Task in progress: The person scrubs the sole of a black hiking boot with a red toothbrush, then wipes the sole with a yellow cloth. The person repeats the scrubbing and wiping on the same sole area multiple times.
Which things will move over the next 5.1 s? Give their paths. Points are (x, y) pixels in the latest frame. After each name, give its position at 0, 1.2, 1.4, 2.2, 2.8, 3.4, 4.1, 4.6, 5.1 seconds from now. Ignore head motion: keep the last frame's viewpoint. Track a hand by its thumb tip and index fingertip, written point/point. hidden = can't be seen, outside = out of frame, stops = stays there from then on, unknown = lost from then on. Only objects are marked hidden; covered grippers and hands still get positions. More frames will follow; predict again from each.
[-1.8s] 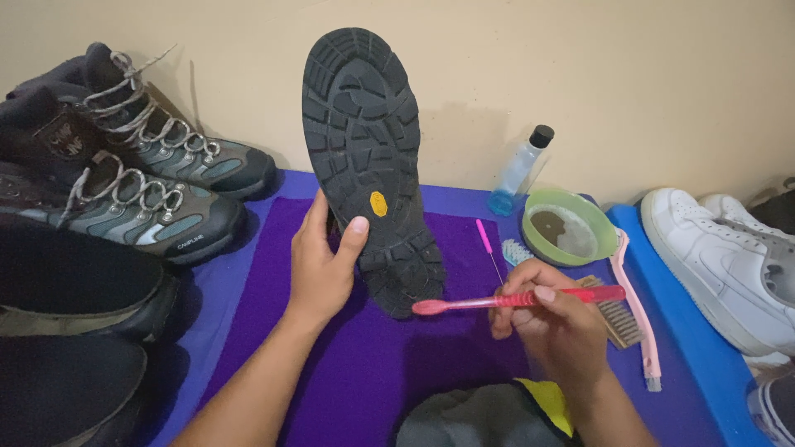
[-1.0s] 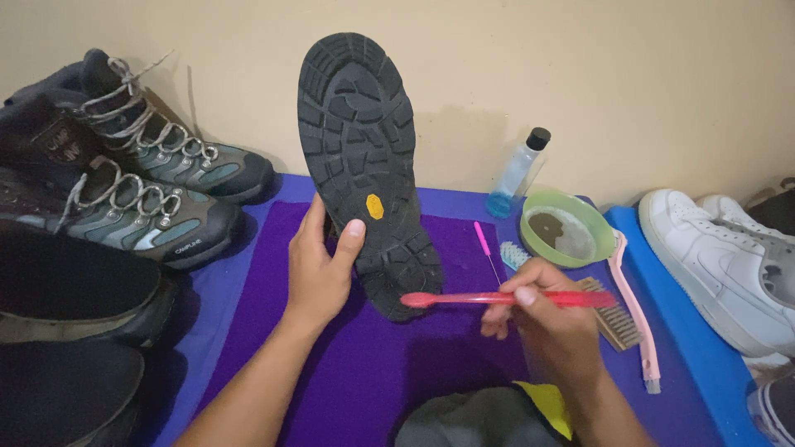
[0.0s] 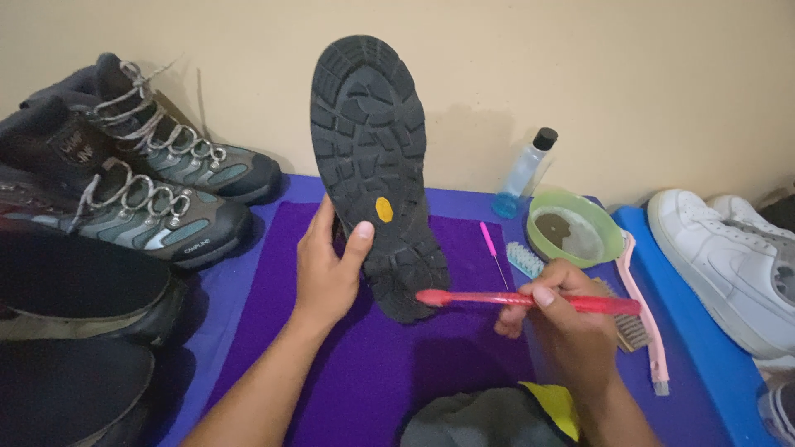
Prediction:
red toothbrush: (528, 300) (523, 318) (524, 309) (508, 305) (514, 325) (496, 315) (505, 308) (493, 308) (494, 307)
right hand: (531, 293)/(530, 299) (514, 307)/(519, 319) (517, 301)/(517, 312) (507, 299)/(515, 307) (511, 330)/(505, 323) (492, 317)/(485, 311) (500, 309)/(497, 301) (486, 307)/(485, 306) (485, 305)/(479, 309)

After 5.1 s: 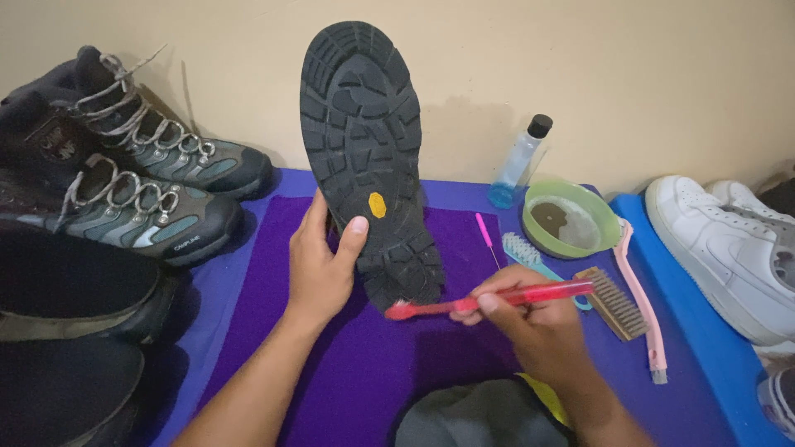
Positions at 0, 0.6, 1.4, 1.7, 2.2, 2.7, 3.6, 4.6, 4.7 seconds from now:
black hiking boot: (368, 164) (372, 166) (371, 165) (370, 162) (371, 164) (371, 163) (390, 170) (431, 184) (434, 183)
red toothbrush: (489, 299) (470, 314) (472, 313) (493, 297) (469, 316) (501, 299) (499, 289) (487, 284) (487, 285)
left hand: (362, 219)/(349, 179) (364, 220)/(353, 181) (364, 219)/(351, 180) (364, 218)/(350, 180) (364, 219)/(351, 179) (365, 218)/(353, 181) (378, 227)/(361, 180) (409, 250)/(381, 184) (412, 251)/(383, 185)
right hand: (480, 297)/(475, 301) (464, 307)/(458, 317) (465, 305)/(460, 312) (484, 291)/(478, 301) (461, 306)/(457, 316) (489, 302)/(490, 303) (493, 282)/(490, 293) (478, 290)/(487, 270) (477, 291)/(486, 275)

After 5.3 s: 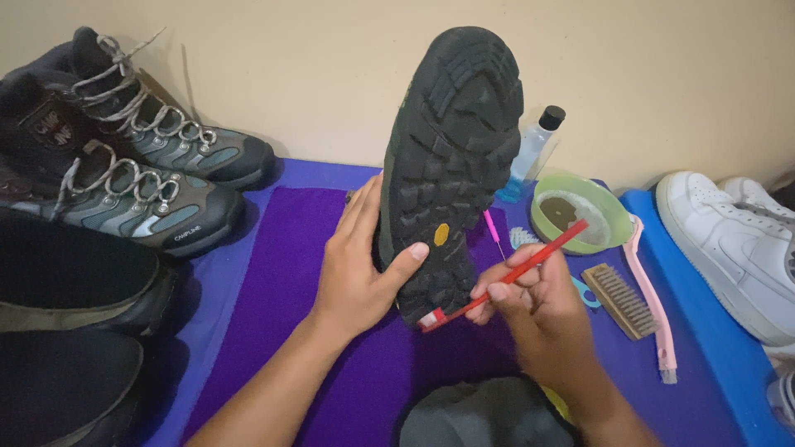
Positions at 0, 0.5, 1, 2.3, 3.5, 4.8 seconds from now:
black hiking boot: (446, 175) (443, 174) (441, 172) (435, 169) stops
red toothbrush: (506, 279) (486, 290) (488, 287) (507, 279) (511, 278) (499, 284)
left hand: (422, 242)/(394, 174) (418, 239)/(390, 174) (419, 238)/(393, 174) (416, 235)/(387, 172) (409, 230)/(382, 168) (411, 231)/(383, 170)
right hand: (490, 287)/(503, 274) (479, 293)/(489, 282) (485, 289)/(490, 279) (493, 284)/(504, 274) (499, 285)/(505, 276) (490, 288)/(498, 275)

